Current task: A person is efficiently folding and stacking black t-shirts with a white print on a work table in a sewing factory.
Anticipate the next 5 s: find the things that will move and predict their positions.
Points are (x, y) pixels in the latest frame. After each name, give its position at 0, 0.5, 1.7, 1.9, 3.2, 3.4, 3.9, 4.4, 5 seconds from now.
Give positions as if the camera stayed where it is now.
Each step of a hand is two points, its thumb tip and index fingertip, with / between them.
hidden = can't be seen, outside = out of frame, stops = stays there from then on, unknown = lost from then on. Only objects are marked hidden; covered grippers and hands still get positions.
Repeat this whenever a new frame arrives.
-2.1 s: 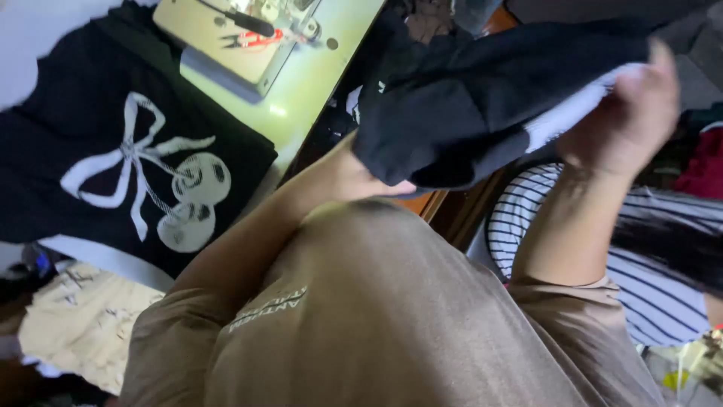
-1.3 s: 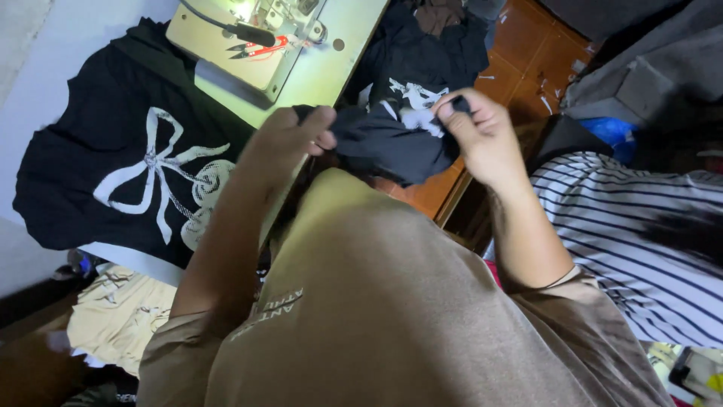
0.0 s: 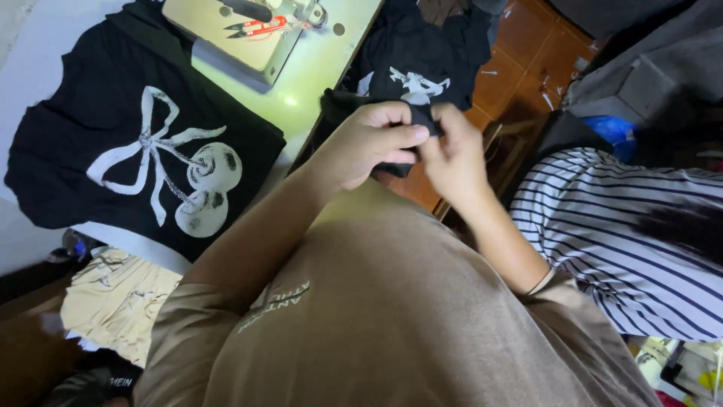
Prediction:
black t-shirt with white cherry print: (378, 119) (389, 128) (366, 155) (319, 220) (147, 156) (149, 157) (112, 200) outside (145, 163)
left hand: (428, 133)/(414, 137) (371, 99)/(370, 91) (289, 211)/(293, 199) (298, 251)/(306, 244) (179, 263)/(175, 245) (182, 262)/(177, 247) outside outside (209, 265)/(199, 252)
right hand: (423, 123)/(424, 121) (408, 95)/(408, 115) (461, 202)/(461, 207) (442, 198)/(438, 199) (273, 136)/(258, 136) (271, 136)/(254, 135) outside unknown

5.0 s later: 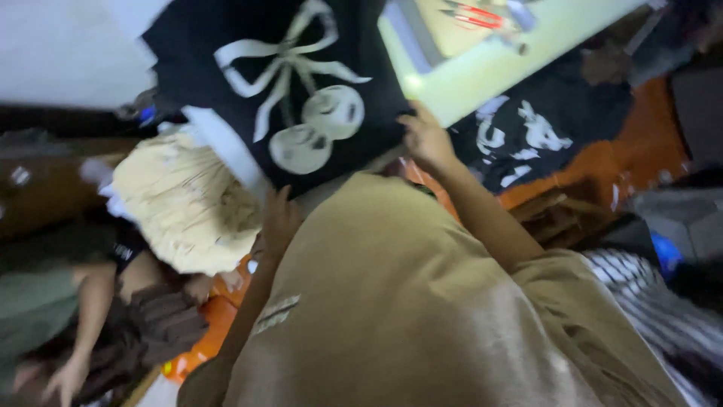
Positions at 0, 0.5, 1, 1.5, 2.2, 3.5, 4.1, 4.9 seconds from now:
black t-shirt with white cherry print: (288, 81) (304, 85) stops
black t-shirt with white cherry print: hidden (553, 123) (548, 121) (696, 211) (507, 165) (485, 234) (500, 246) (613, 195)
left hand: (292, 205)/(288, 188) (324, 219)/(321, 204) (353, 260)/(353, 252) (557, 221)/(571, 168) (518, 137)/(505, 128) (595, 255)/(576, 250) (563, 261)/(548, 268) (481, 221)/(479, 208)
right hand: (411, 133)/(402, 115) (530, 135)/(532, 131) (560, 120)/(557, 124) outside (520, 213)/(518, 207) (526, 194)/(519, 169) (528, 261)/(532, 207) (674, 274)/(674, 263)

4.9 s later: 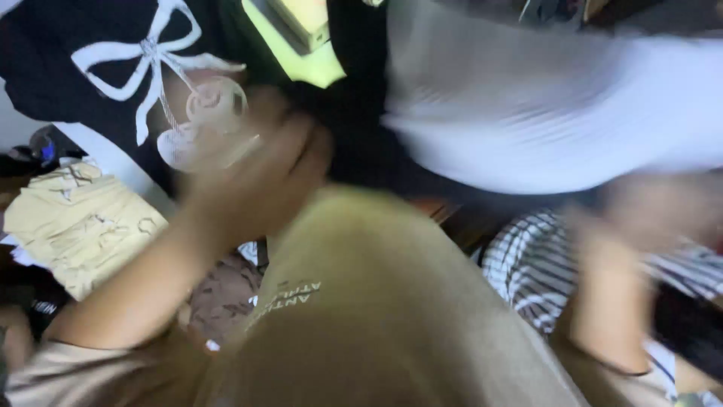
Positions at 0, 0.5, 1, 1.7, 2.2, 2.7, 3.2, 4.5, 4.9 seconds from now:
black t-shirt with white cherry print: (463, 113) (329, 193) (8, 55) (167, 58) (159, 52) stops
black t-shirt with white cherry print: hidden hidden hidden (432, 73) (445, 95) (502, 71) (410, 118) (345, 114) (396, 97)
left hand: (307, 142)/(311, 133) (232, 253)/(223, 252) outside (207, 198)/(203, 201) (268, 246)/(264, 251) (327, 164)/(323, 139) (386, 96)/(401, 84) (258, 97)/(284, 91) (203, 55)/(188, 18)
right hand: (551, 186)/(549, 175) (431, 181)/(442, 180) outside (310, 122)/(298, 105) (442, 90)/(452, 79) (547, 32)/(556, 41) (439, 67)/(429, 51) (448, 132)/(438, 112) (566, 115)/(578, 86)

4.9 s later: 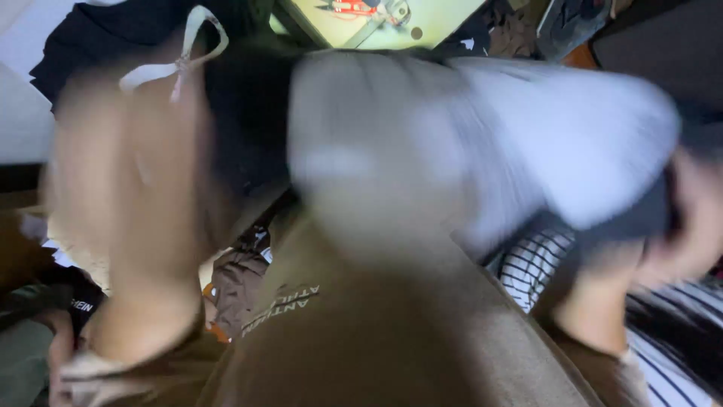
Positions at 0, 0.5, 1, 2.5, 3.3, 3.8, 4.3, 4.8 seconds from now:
black t-shirt with white cherry print: (429, 147) (275, 196) (86, 101) (178, 94) (170, 73) (176, 73) (178, 79) (185, 88)
left hand: (254, 118)/(244, 89) (146, 228)/(165, 203) (21, 264)/outside (75, 84)/(41, 67) (54, 59)/(66, 61) (64, 56)/(57, 48) (118, 73)/(84, 53) (217, 186)/(209, 182)
right hand: (593, 156)/(606, 129) (411, 144)/(383, 137) (319, 79)/(281, 48) (193, 19)/outside outside outside outside (304, 119)/(313, 110)

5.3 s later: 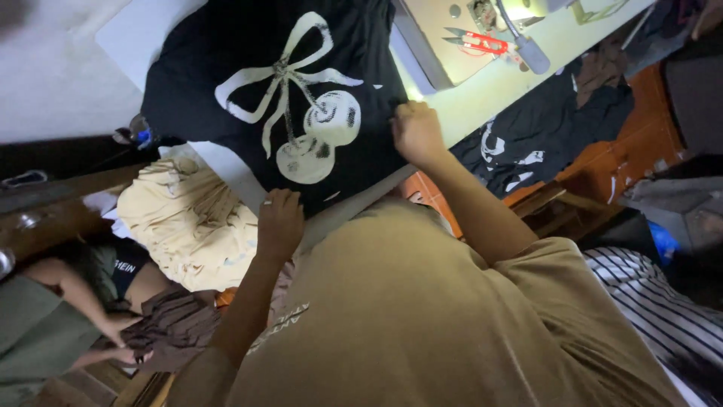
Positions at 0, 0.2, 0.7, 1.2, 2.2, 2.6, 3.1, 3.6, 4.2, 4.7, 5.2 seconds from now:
black t-shirt with white cherry print: (285, 93) (290, 98) (292, 100) (292, 109) (276, 88) stops
black t-shirt with white cherry print: hidden hidden hidden hidden (513, 143) (600, 218) (474, 170) (443, 158) (488, 177) (522, 219) (513, 211)
left hand: (302, 206)/(298, 197) (300, 205)/(298, 207) (303, 213)/(297, 223) (267, 116)/(238, 94) (392, 232)/(386, 222) (520, 227)/(532, 169) (511, 136)/(505, 150) (476, 124)/(461, 146) (519, 209)/(527, 193) (566, 201)/(568, 200) (479, 208)/(482, 183)
right hand: (393, 125)/(399, 122) (415, 134)/(423, 137) (402, 140)/(407, 124) (376, 140)/(379, 112) (523, 155)/(522, 157) (662, 223)/(668, 217) (488, 218)/(525, 136) (499, 164)/(492, 163) (560, 189)/(553, 188) (579, 215)/(573, 212) (586, 237)/(581, 244)

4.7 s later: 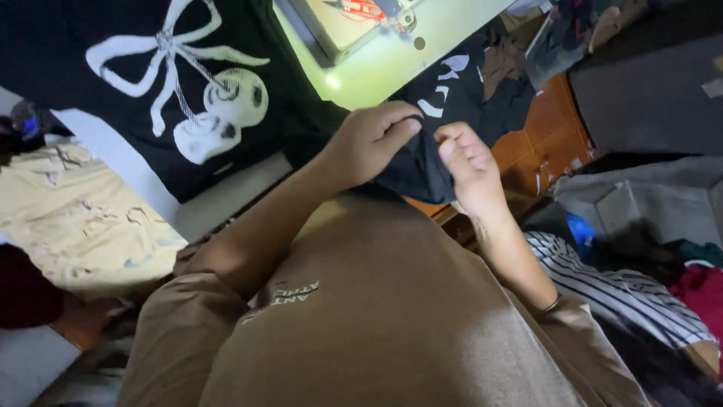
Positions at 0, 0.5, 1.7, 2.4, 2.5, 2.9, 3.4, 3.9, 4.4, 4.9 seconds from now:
black t-shirt with white cherry print: (401, 164) (405, 168) (331, 232) (114, 75) (23, 64) (173, 80) (186, 68) stops
black t-shirt with white cherry print: hidden hidden hidden hidden hidden hidden hidden (432, 137) (524, 156) (457, 188)
left hand: (413, 120)/(420, 124) (364, 158)/(364, 132) (295, 248)/(288, 252) outside outside (152, 197)/(151, 172) (208, 223)/(196, 202) (247, 255)/(246, 245) (403, 203)/(417, 161) (480, 157)/(476, 159)
right hand: (441, 146)/(437, 145) (448, 168)/(445, 175) (446, 272)/(442, 273) outside unknown

